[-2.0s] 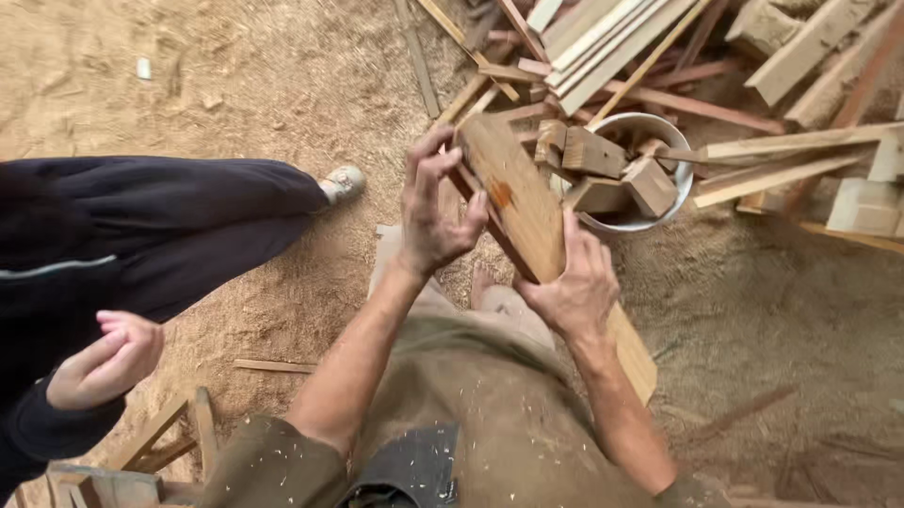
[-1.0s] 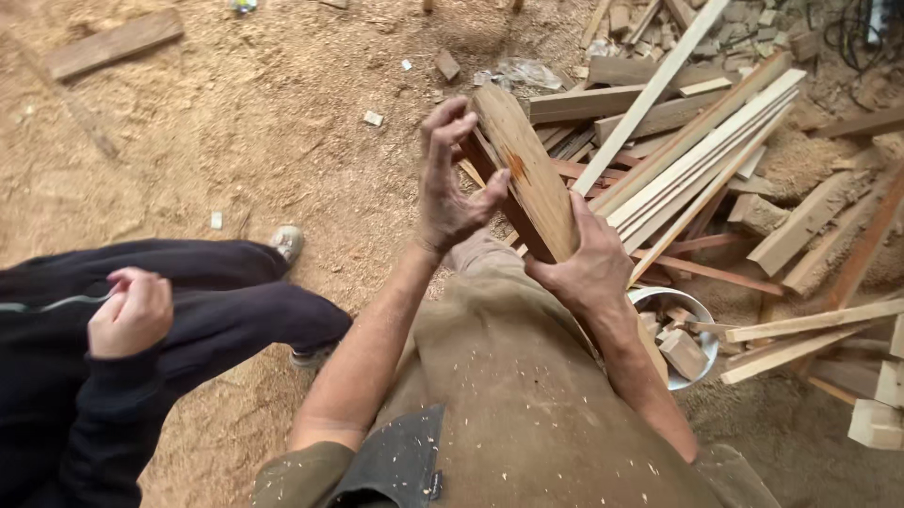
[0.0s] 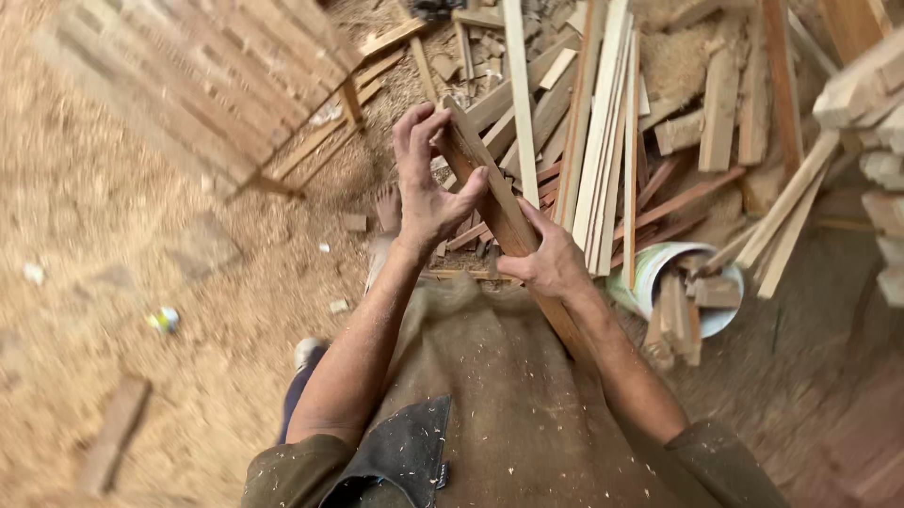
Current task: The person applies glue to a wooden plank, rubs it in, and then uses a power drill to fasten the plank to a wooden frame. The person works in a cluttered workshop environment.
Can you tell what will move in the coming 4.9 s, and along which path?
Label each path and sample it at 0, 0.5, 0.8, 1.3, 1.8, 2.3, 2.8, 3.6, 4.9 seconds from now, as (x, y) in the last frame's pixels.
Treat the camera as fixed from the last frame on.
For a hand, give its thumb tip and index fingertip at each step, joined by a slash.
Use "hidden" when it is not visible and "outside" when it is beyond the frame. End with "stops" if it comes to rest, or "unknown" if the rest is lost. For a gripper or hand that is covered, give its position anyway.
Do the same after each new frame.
wooden plank with clipped corners and an orange stain: (520, 240) (529, 135) (519, 133) (566, 33) outside outside outside outside outside
left hand: (481, 169)/(444, 116) (462, 36)/outside (451, 26)/outside outside outside outside outside (627, 25)/(655, 58) (615, 31)/(638, 59)
right hand: (502, 269)/(518, 197) (487, 169)/(562, 85) (466, 155)/(536, 78) (503, 62)/(575, 3) outside outside outside outside/(539, 42) outside/(528, 45)

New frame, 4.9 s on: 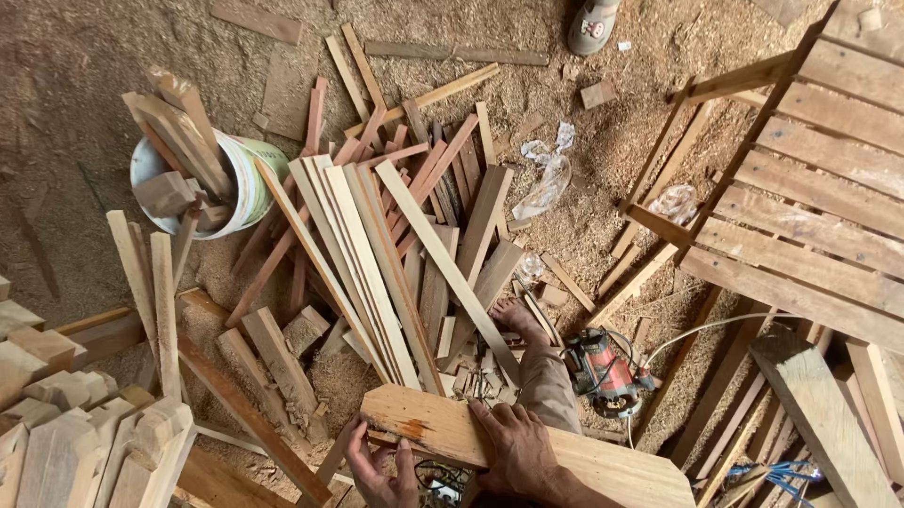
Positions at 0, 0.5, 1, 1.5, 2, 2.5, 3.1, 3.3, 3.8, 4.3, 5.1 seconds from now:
wooden plank with clipped corners and an orange stain: (525, 450) (531, 452) (534, 456) (535, 453) (536, 454) (535, 452) (525, 449) (508, 466) outside outside outside
left hand: (400, 442)/(364, 427) (405, 445)/(369, 428) (410, 441)/(374, 427) (414, 437)/(380, 421) (417, 439)/(382, 422) (419, 440)/(383, 424) (412, 449)/(375, 433) (385, 480)/(344, 470) outside outside outside
right hand: (482, 480)/(476, 395) (482, 477)/(481, 399) (485, 481)/(486, 400) (486, 480)/(488, 396) (489, 481)/(489, 399) (489, 481)/(488, 396) (492, 477)/(481, 397) (475, 487)/(448, 412) outside outside outside

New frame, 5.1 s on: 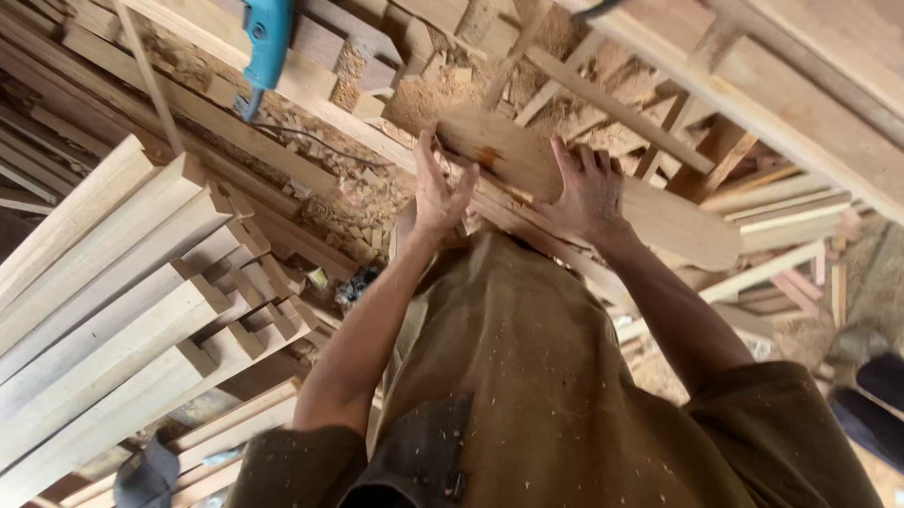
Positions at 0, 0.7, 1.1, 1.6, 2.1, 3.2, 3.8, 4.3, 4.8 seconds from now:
left hand: (472, 162)/(421, 123) (469, 171)/(443, 122) (461, 166)/(442, 118) (444, 176)/(440, 150) (442, 179)/(443, 158) (434, 174)/(433, 150) (442, 167)/(429, 153) (455, 161)/(427, 150) (457, 161)/(429, 149)
right hand: (533, 201)/(557, 134) (485, 188)/(509, 120) (484, 186)/(506, 121) (484, 186)/(505, 117) (482, 185)/(501, 117) (474, 181)/(493, 110) (473, 179)/(488, 106) (475, 181)/(488, 107) (525, 215)/(546, 139)

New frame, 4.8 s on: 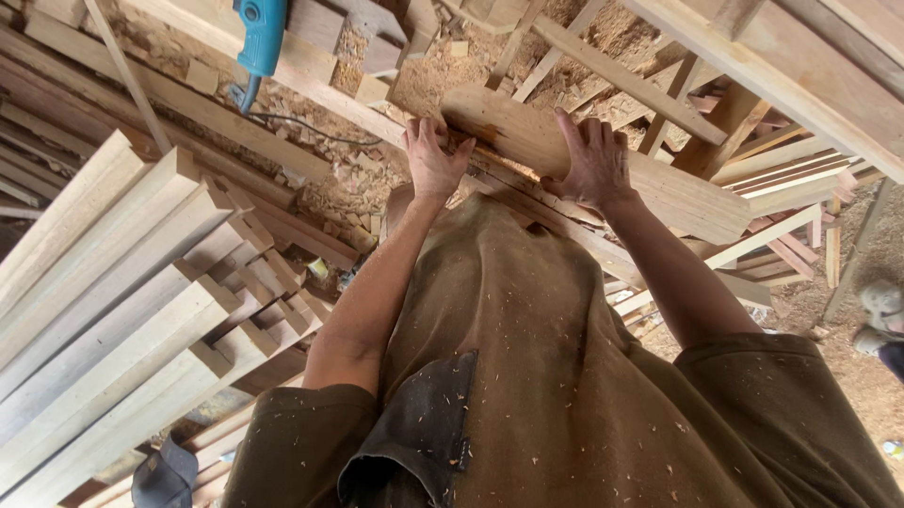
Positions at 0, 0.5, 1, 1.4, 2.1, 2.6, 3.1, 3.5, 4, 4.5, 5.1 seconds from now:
wooden plank with clipped corners and an orange stain: (595, 165) (590, 167) (648, 141) (719, 137) (786, 133) (800, 137) (804, 141) (801, 146) (782, 154) (763, 153) (754, 162)
left hand: (471, 142)/(442, 131) (477, 129)/(430, 103) (577, 27)/outside outside outside outside (874, 16)/outside (862, 40)/outside (829, 61)/outside (797, 51)/outside (801, 80)/outside
right hand: (542, 195)/(561, 114) (540, 186)/(562, 110) (595, 155)/(679, 61) (652, 151)/(733, 56) (749, 158)/(763, 70) (758, 164)/(773, 77) (754, 162)/(780, 89) (745, 178)/(768, 103) (722, 189)/(754, 111) (704, 176)/(742, 96) (695, 185)/(743, 104)

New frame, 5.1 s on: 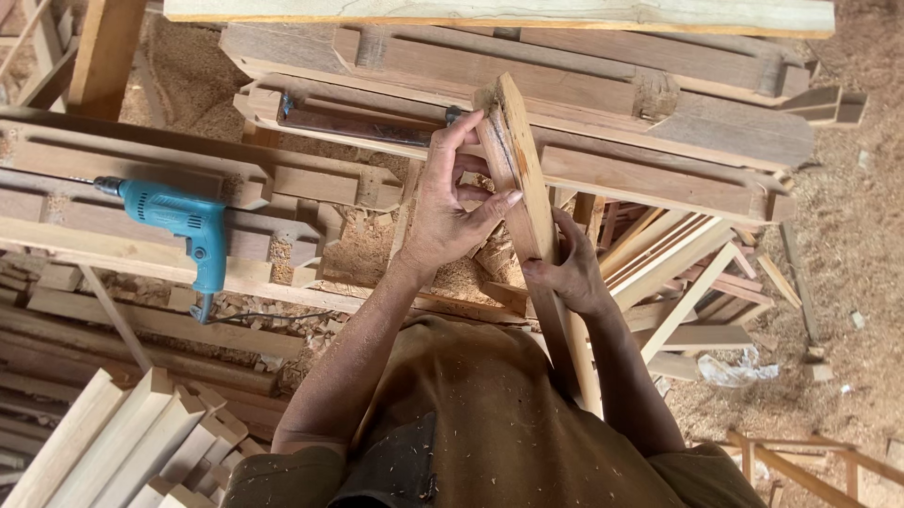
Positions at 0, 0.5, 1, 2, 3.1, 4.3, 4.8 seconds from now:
wooden plank with clipped corners and an orange stain: (541, 243) (518, 221) (226, 191) outside (117, 287) (326, 301) (383, 345)
left hand: (519, 194)/(476, 112) (508, 284)/(481, 198) (336, 260)/(245, 220) (141, 383)/(93, 352) (238, 371)/(154, 338) (299, 420)/(284, 348) (329, 433)/(359, 354)
right hand: (520, 269)/(542, 203) (515, 231)/(512, 175) (229, 196)/(198, 158) outside (103, 312)/(77, 286) (381, 250)/(356, 169) (470, 287)/(507, 215)

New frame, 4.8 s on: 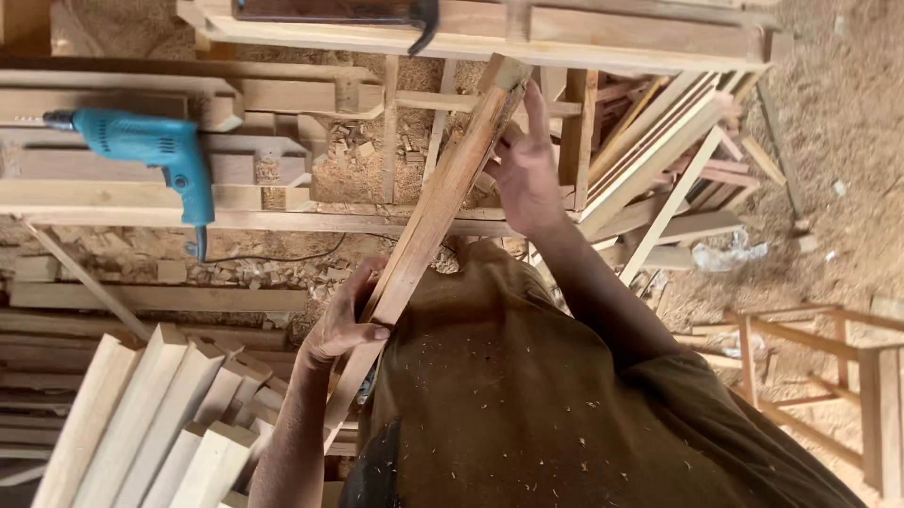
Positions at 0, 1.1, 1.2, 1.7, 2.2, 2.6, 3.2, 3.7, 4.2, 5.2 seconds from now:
wooden plank with clipped corners and an orange stain: (424, 240) (439, 226) (432, 224) (283, 228) outside outside outside outside outside outside
left hand: (386, 335)/(395, 264) (401, 324)/(410, 261) (402, 327)/(411, 263) (348, 322)/(305, 276) outside outside outside outside outside outside
right hand: (513, 147)/(530, 82) (505, 138)/(504, 92) (491, 130)/(493, 87) (238, 145)/(237, 66) outside outside outside outside outside outside

